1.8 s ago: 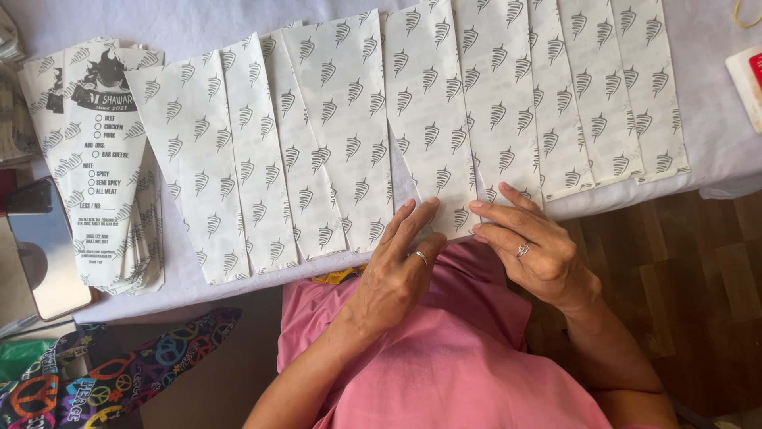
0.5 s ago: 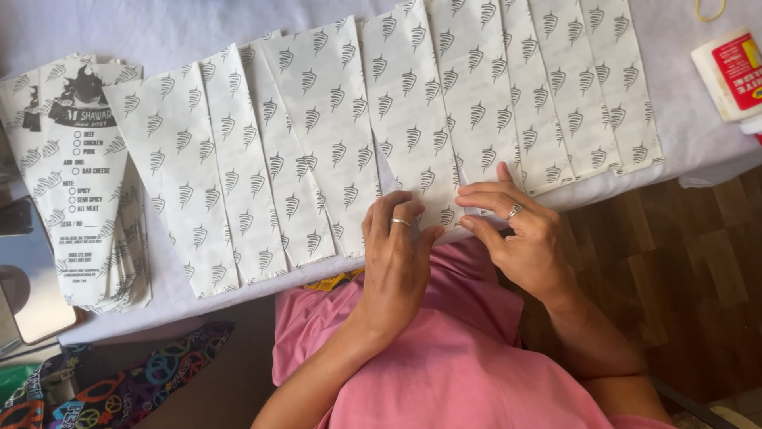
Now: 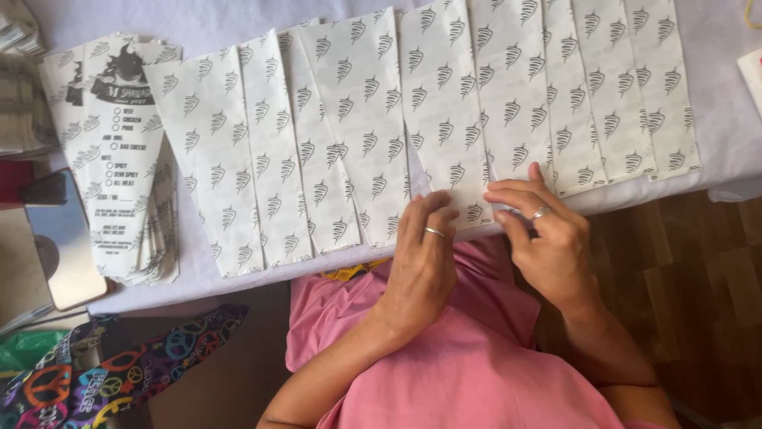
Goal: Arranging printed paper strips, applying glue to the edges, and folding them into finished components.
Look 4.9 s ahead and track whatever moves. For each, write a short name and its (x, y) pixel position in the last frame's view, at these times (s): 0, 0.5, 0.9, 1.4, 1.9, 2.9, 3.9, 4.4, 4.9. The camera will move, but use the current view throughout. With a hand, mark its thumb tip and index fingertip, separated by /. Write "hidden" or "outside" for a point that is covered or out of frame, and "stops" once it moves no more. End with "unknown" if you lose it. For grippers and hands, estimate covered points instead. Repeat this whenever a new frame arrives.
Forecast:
white patterned paper wrapper: (320, 143) (320, 143) (320, 143) (320, 143) (320, 143) (320, 143) (358, 132) (354, 133) (350, 134)
white patterned paper wrapper: (366, 127) (386, 122) (404, 123) (392, 126) (394, 126) (392, 123) (427, 109) (422, 114) (422, 114)
white patterned paper wrapper: (445, 113) (462, 106) stops
left hand: (449, 229)/(456, 216) (439, 249)/(421, 210) (412, 246)/(412, 228) (414, 249)/(412, 246) (414, 233)/(403, 240) (408, 228)/(404, 224) (414, 254)/(387, 210) (376, 257)/(379, 247) (366, 259)/(376, 244)
right hand: (490, 205)/(485, 195) (480, 215)/(476, 197) (433, 240)/(432, 227) (442, 236)/(441, 234) (435, 225)/(447, 228) (442, 217)/(436, 211) (427, 236)/(417, 223) (401, 244)/(396, 237) (402, 240)/(400, 238)

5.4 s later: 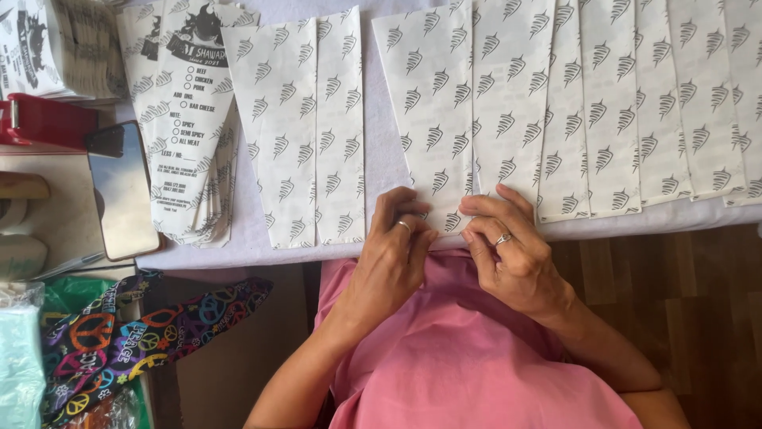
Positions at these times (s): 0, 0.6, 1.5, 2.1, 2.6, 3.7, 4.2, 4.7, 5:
white patterned paper wrapper: (339, 126) (339, 126) (339, 126) (343, 129) (388, 132) stops
white patterned paper wrapper: (431, 119) (430, 125) (424, 131) (423, 135) (444, 132) stops
left hand: (433, 232)/(422, 238) (432, 233)/(420, 231) (434, 229)/(427, 215) (380, 215)/(380, 188) (404, 255)/(395, 218) (394, 243)/(387, 247) (388, 245)/(384, 237) (395, 238)/(377, 226) (390, 238)/(380, 224)
right hand: (461, 229)/(467, 233) (451, 225)/(465, 223) (453, 229)/(464, 223) (447, 234)/(438, 215) (436, 242)/(427, 229) (417, 238)/(428, 240) (414, 234)/(416, 223) (422, 235)/(419, 226) (404, 235)/(417, 219)

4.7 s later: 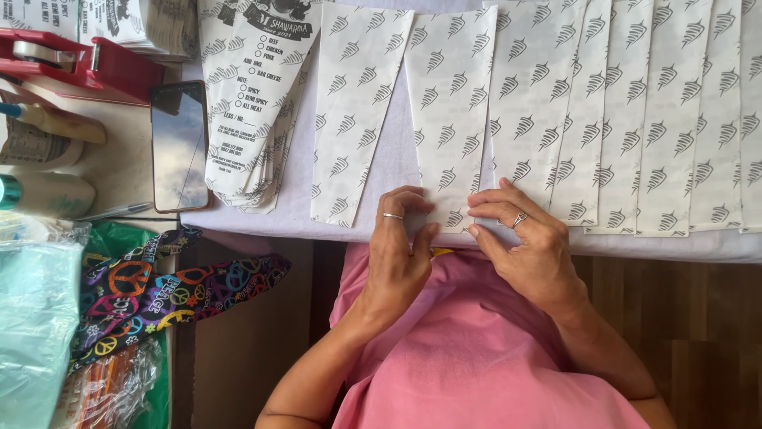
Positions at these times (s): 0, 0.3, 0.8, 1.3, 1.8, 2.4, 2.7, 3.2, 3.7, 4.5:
white patterned paper wrapper: (355, 113) (355, 113) (359, 115) (424, 116) (419, 119) (422, 118) (418, 118) (413, 124) (422, 119) (449, 102)
white patterned paper wrapper: (450, 116) (451, 115) (454, 117) (493, 111) (493, 111) (493, 111) (493, 111) (493, 111) (493, 111) (516, 115)
white patterned paper wrapper: (529, 111) (529, 111) (529, 111) (529, 111) (529, 111) (529, 111) (529, 111) (529, 111) (529, 111) (571, 108)
white patterned paper wrapper: (581, 116) (581, 116) (581, 116) (581, 116) (581, 116) (581, 116) (581, 116) (581, 116) (581, 116) (610, 111)
white patterned paper wrapper: (624, 119) (624, 119) (624, 119) (624, 119) (624, 119) (624, 119) (624, 119) (624, 119) (624, 119) (645, 118)
white patterned paper wrapper: (670, 119) (670, 119) (670, 119) (670, 119) (670, 119) (670, 119) (670, 119) (670, 119) (670, 119) (685, 116)
white patterned paper wrapper: (752, 116) (752, 116) (752, 116) (752, 116) hidden hidden hidden hidden hidden outside
left hand: (439, 223)/(425, 207) (434, 222)/(428, 205) (403, 195)/(387, 164) (430, 240)/(422, 193) (409, 236)/(414, 231) (414, 227)/(405, 223) (409, 226)/(402, 209) (414, 219)/(397, 202) (400, 219)/(401, 201) (469, 166)/(421, 105)
right hand: (468, 222)/(467, 213) (449, 221)/(465, 206) (449, 230)/(445, 208) (454, 233)/(451, 217) (435, 234)/(439, 231) (437, 224)/(444, 222) (434, 223)/(440, 216) (440, 224)/(444, 221) (438, 223)/(443, 216) (738, 159)/outside

